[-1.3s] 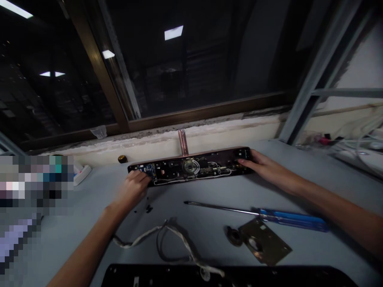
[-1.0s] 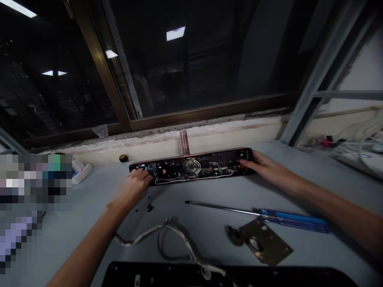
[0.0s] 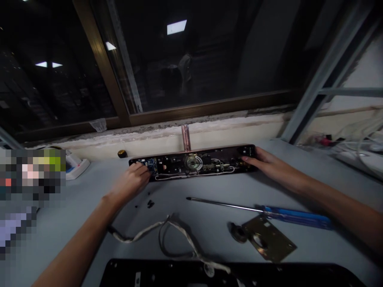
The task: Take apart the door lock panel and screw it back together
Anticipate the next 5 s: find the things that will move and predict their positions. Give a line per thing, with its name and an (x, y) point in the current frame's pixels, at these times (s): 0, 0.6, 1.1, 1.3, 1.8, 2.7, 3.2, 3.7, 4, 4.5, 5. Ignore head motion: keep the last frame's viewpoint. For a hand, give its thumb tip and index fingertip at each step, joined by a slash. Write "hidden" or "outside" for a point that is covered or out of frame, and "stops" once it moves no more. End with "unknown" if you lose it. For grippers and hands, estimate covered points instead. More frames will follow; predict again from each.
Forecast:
left hand: (151, 176)/(149, 178) (151, 175)/(147, 179) (148, 172)/(146, 175) (148, 172)/(147, 175) (149, 172)/(148, 175) (149, 172)/(146, 175) (148, 173)/(147, 175) (146, 172)/(146, 175) (147, 172)/(148, 176) (146, 172)/(147, 174) (136, 164)/(129, 151)
right hand: (241, 155)/(239, 152) (242, 156)/(238, 151) (241, 156)/(238, 152) (242, 156)/(238, 152) (241, 156)/(238, 151) (241, 156)/(237, 151) (242, 155)/(236, 147) (241, 155)/(235, 149) (241, 155)/(236, 149) (242, 154)/(237, 148) (165, 173)/(162, 173)

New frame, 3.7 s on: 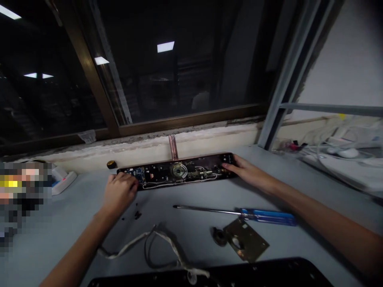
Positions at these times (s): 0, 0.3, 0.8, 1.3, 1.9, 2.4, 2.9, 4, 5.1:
left hand: (136, 182)/(136, 185) (136, 183)/(137, 186) (136, 183)/(137, 185) (126, 175)/(119, 162) (134, 185)/(128, 170) (134, 186)/(128, 170) stops
right hand: (223, 162)/(219, 157) (223, 162)/(219, 157) (224, 161)/(220, 156) (152, 182)/(150, 183) (139, 188)/(141, 187) stops

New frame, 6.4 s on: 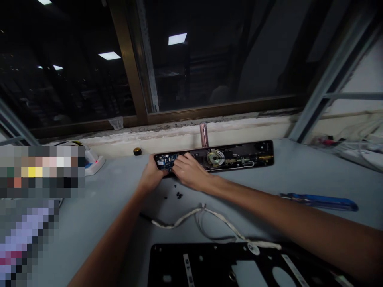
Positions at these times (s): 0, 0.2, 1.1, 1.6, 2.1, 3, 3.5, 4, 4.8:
left hand: (166, 172)/(159, 156) (166, 171)/(160, 156) (166, 172)/(160, 156) (167, 171)/(160, 156) (167, 171)/(160, 156) (167, 171)/(159, 156) (168, 169)/(160, 156) (175, 167)/(176, 168) (174, 166)/(171, 169)
right hand: (174, 171)/(176, 172) (174, 171)/(176, 172) (177, 171)/(177, 173) (176, 171)/(176, 172) (176, 171)/(176, 172) (176, 171)/(175, 172) (179, 169)/(179, 170) (288, 128)/(278, 126) (283, 144)/(278, 139)

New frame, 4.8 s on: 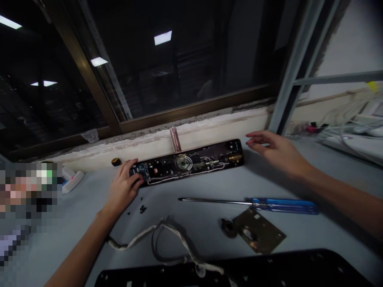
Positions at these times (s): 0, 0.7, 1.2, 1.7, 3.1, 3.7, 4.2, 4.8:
right hand: (249, 144)/(245, 139) (248, 145)/(245, 139) (250, 145)/(247, 139) (250, 144)/(248, 139) (251, 145)/(246, 144) (257, 141)/(251, 140) stops

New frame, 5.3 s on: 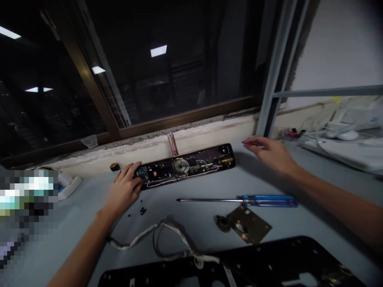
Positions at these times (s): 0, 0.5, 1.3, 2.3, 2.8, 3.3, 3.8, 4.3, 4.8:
thin grey cable: (157, 251) (157, 251) (157, 251) (157, 251) (157, 251) (157, 251) (160, 244) (155, 219) (145, 193)
white wrapped cable harness: (165, 225) (165, 225) (165, 225) (165, 225) (165, 225) (165, 225) (166, 222) (169, 217) (169, 217)
left hand: (141, 183)/(141, 186) (139, 183)/(141, 185) (138, 182)/(141, 183) (139, 181)/(143, 180) (131, 184)/(136, 178) (141, 239)/(145, 232) (159, 221)/(157, 227) (159, 204)/(161, 210) (145, 175)/(145, 178)
right hand: (247, 145)/(243, 145) (248, 145)/(243, 144) (244, 147)/(240, 147) (238, 150)/(233, 148) (236, 150)/(228, 146) (238, 152)/(230, 148) (242, 152)/(237, 151) (240, 153)/(236, 153) (239, 152)/(233, 153)

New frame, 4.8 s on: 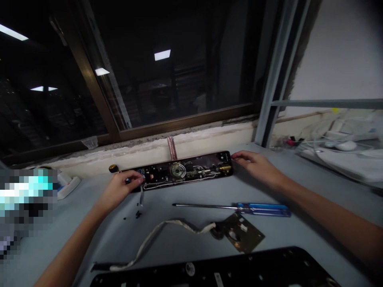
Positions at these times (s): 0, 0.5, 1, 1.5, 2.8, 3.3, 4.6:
left hand: (143, 179)/(143, 181) (133, 179)/(134, 181) (136, 177)/(136, 179) (136, 177)/(136, 177) (136, 175)/(136, 178) (135, 176)/(137, 175) (145, 196)/(145, 195)
right hand: (236, 159)/(230, 160) (234, 160)/(230, 161) (234, 161)/(229, 162) (235, 160)/(229, 161) (231, 151)/(222, 151) (228, 153)/(222, 153) (229, 153)/(221, 154)

